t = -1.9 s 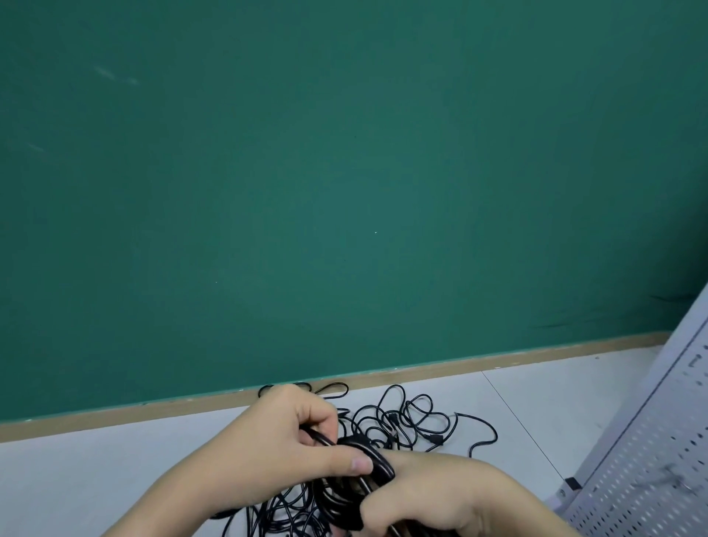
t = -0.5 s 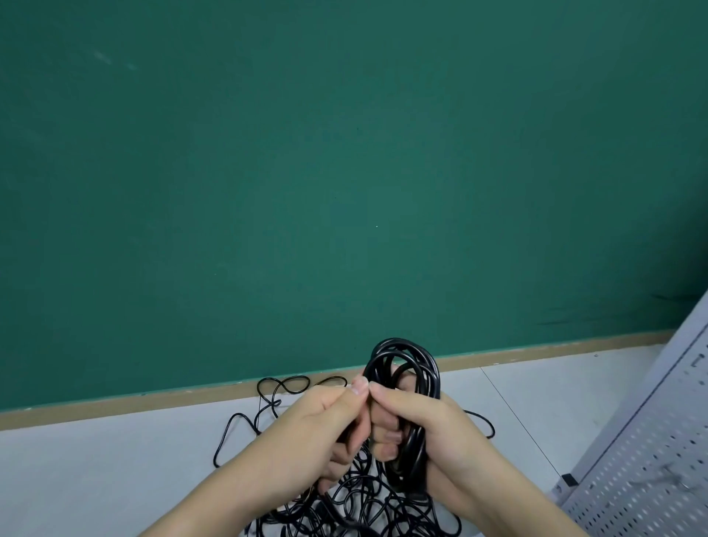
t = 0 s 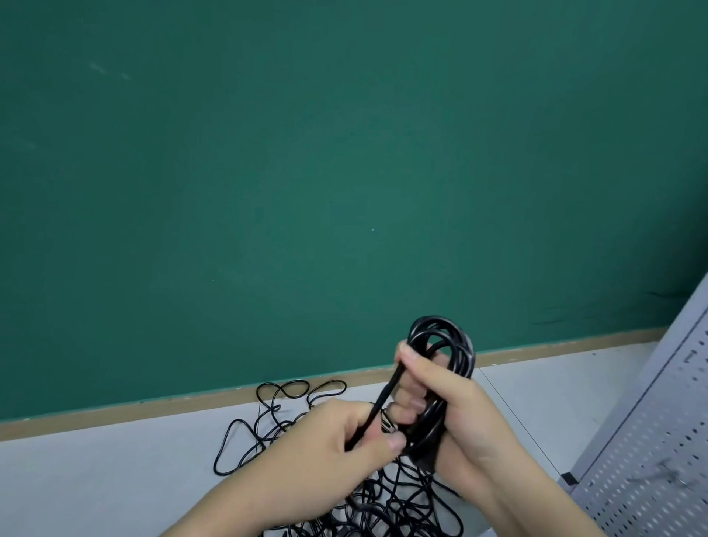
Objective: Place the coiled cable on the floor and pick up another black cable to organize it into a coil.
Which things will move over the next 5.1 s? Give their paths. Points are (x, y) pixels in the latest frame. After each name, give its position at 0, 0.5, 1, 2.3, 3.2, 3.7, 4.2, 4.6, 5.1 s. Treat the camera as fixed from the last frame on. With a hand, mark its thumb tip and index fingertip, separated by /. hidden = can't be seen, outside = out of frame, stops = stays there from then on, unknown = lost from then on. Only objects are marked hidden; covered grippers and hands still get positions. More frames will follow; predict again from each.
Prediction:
black power cable: (437, 385) (483, 366) (504, 368) (448, 390) (363, 520) (431, 398) (377, 491) (304, 508) (368, 416)
left hand: (402, 424)/(366, 459) (391, 446)/(359, 458) (354, 372)/(305, 420) (404, 431)/(399, 485) (377, 479)/(357, 470) (348, 408)/(334, 443) (385, 529)/(346, 527) (345, 450)/(304, 480) (335, 419)/(326, 450)
right hand: (383, 354)/(413, 367) (451, 332)/(442, 335) (480, 325)/(491, 341) (403, 357)/(431, 374) outside (400, 432)/(393, 410) outside/(373, 518) outside (354, 445)/(366, 448)

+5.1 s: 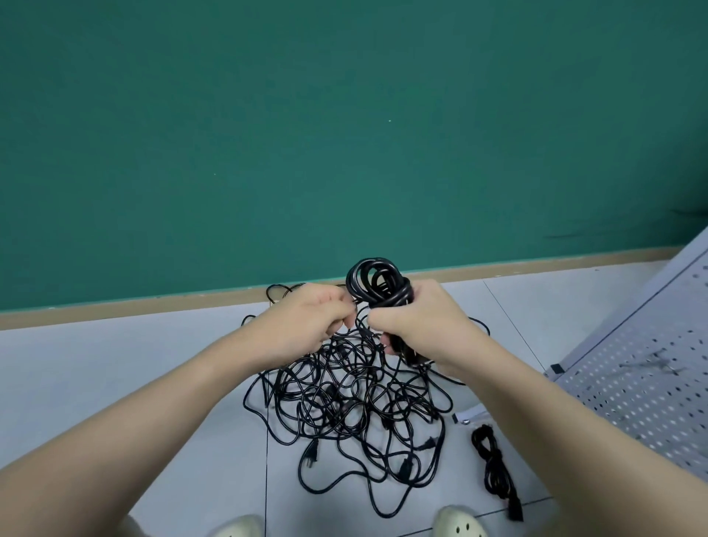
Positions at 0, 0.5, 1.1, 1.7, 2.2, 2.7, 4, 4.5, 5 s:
black power cable: (387, 297) (369, 284) (351, 303) (374, 291) (371, 279) (369, 283) (380, 278) (384, 281) (389, 280)
left hand: (353, 300)/(345, 325) (363, 282)/(329, 319) (344, 305)/(327, 351) (355, 274)/(329, 323) (357, 291)/(334, 329) (383, 295)/(344, 330) (349, 241)/(344, 269) (356, 263)/(364, 281) (363, 261)/(363, 275)
right hand: (372, 322)/(386, 323) (366, 300)/(383, 302) (353, 315)/(366, 317) (355, 317)/(367, 292) (370, 303)/(374, 289) (365, 309)/(361, 291) (356, 296)/(360, 286) (350, 290)/(351, 282) (350, 285)/(348, 278)

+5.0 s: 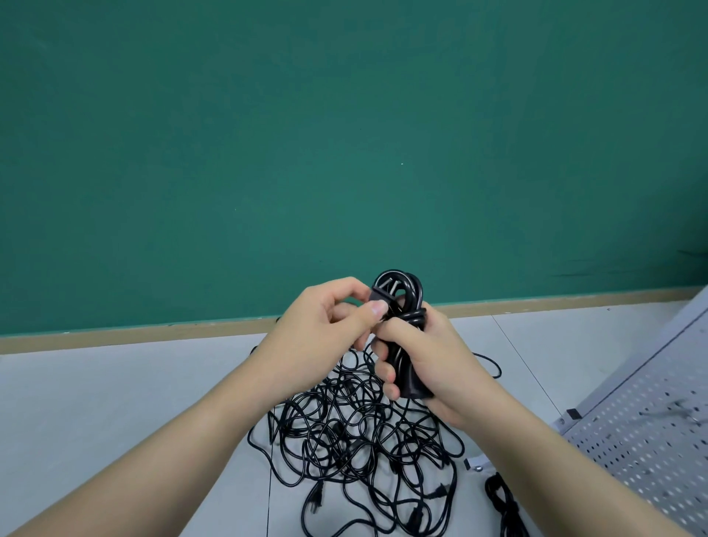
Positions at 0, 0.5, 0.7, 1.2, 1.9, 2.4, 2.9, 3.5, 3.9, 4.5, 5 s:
black power cable: (405, 321) (399, 331) (393, 330) (405, 322) (410, 316) (413, 322) (416, 317) (415, 327) (414, 333) (430, 348) (453, 368)
left hand: (381, 303)/(380, 316) (383, 315)/(356, 336) (381, 304)/(367, 327) (396, 317)/(384, 334) (381, 308)/(386, 297) (380, 306)/(387, 314) (389, 305)/(396, 268) (383, 315)/(401, 294) (384, 310)/(392, 277) (392, 320)/(392, 341) (425, 344)/(416, 368)
right hand: (367, 325)/(365, 317) (368, 352)/(373, 336) (365, 349)/(370, 329) (369, 334)/(377, 321) (381, 328)/(383, 315) (387, 340)/(387, 322) (386, 327)/(393, 317) (382, 344)/(380, 310) (390, 333)/(386, 317) (418, 310)/(385, 339) (428, 353)/(416, 346)

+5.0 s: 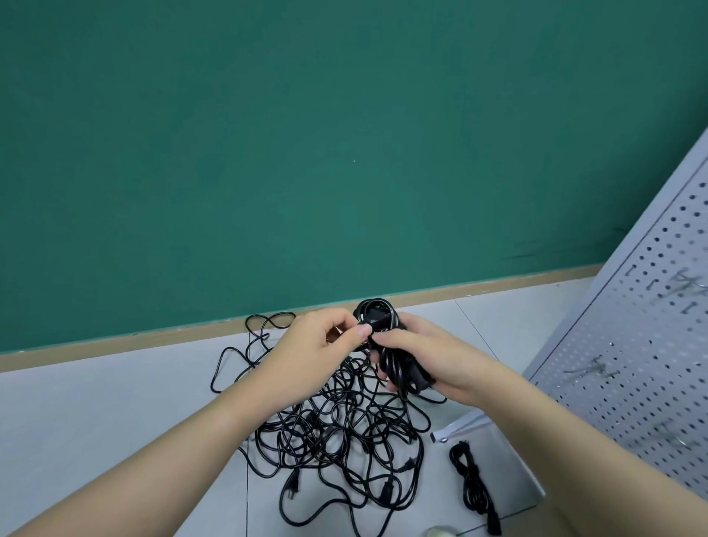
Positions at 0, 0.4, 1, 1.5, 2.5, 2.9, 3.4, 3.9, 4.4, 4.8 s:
black power cable: (393, 345) (386, 340) (365, 336) (364, 341) (360, 326) (350, 323) (349, 329) (349, 336) stops
left hand: (367, 326)/(360, 348) (348, 318)/(348, 346) (349, 315)/(315, 348) (356, 335)/(318, 353) (353, 322)/(338, 330) (339, 324)/(344, 314) (339, 329)/(341, 320) (342, 328)/(351, 320) (344, 334)/(352, 328) (349, 322)/(357, 331)
right hand: (371, 334)/(363, 329) (377, 305)/(363, 318) (354, 322)/(343, 318) (346, 345)/(345, 326) (353, 338)/(366, 333) (337, 336)/(356, 327) (337, 328)/(346, 326) (340, 335)/(341, 329) stops

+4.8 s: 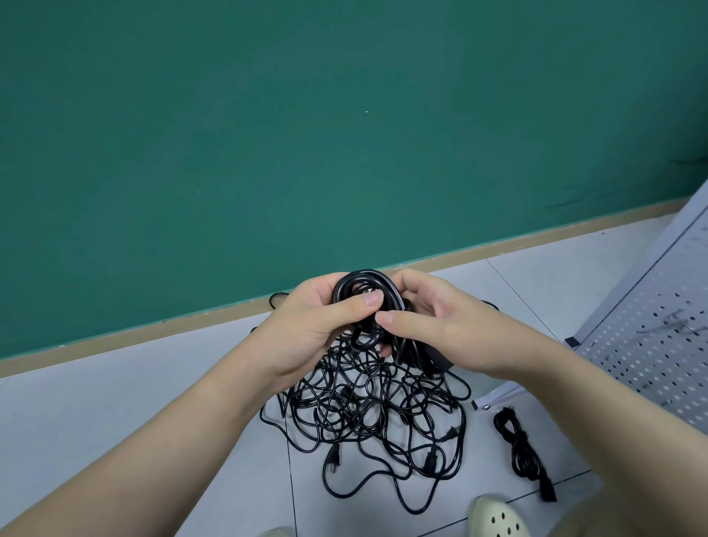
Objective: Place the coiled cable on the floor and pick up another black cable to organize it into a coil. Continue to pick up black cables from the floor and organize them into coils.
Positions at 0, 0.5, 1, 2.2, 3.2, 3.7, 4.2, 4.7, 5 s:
black power cable: (382, 312) (377, 302) (379, 309) (501, 347) (503, 430) (498, 416) (505, 419) stops
black power cable: hidden hidden hidden hidden hidden (426, 427) (430, 363) (356, 101) (390, 186)
left hand: (381, 296)/(390, 306) (372, 296)/(381, 297) (385, 332)/(387, 293) (471, 320)/(474, 320) (494, 452)/(501, 427) (426, 421)/(421, 406) (429, 330)/(430, 350) (328, 157)/(348, 220) (324, 279)/(331, 332)
right hand: (377, 316)/(373, 307) (365, 298)/(377, 301) (381, 294)/(377, 304) (501, 335)/(490, 345) (507, 434)/(505, 437) (496, 434)/(490, 429) (433, 361)/(436, 381) (458, 91)/(465, 147) (475, 210)/(461, 252)

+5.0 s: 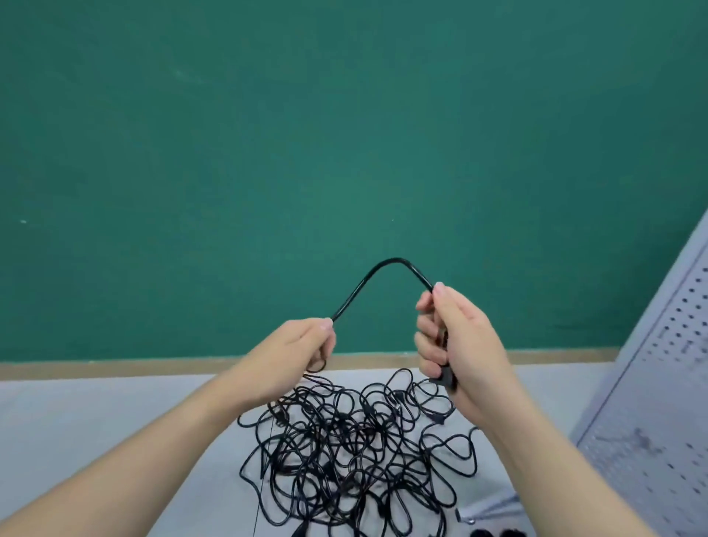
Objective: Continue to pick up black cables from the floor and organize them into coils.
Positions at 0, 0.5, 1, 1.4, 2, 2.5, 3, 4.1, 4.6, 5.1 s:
black power cable: (382, 264) (390, 305) (407, 341) (357, 333) (353, 338) (389, 290) (385, 303) (360, 354) (399, 309) (400, 316)
left hand: (329, 318)/(325, 358) (382, 349)/(363, 390) (356, 331)/(331, 352) (348, 317)/(340, 331) (342, 319)/(319, 323) (334, 304)/(324, 337) (366, 326)/(348, 357) (358, 329)/(329, 333) (336, 302)/(328, 326) (375, 334)/(351, 358)
right hand: (433, 288)/(420, 312) (395, 296)/(385, 323) (429, 296)/(419, 302) (337, 337)/(350, 360) (336, 347)/(325, 364) (377, 292)/(362, 301) (370, 292)/(365, 309) (345, 366)/(336, 384) (389, 300)/(373, 320) (388, 308)/(374, 317)

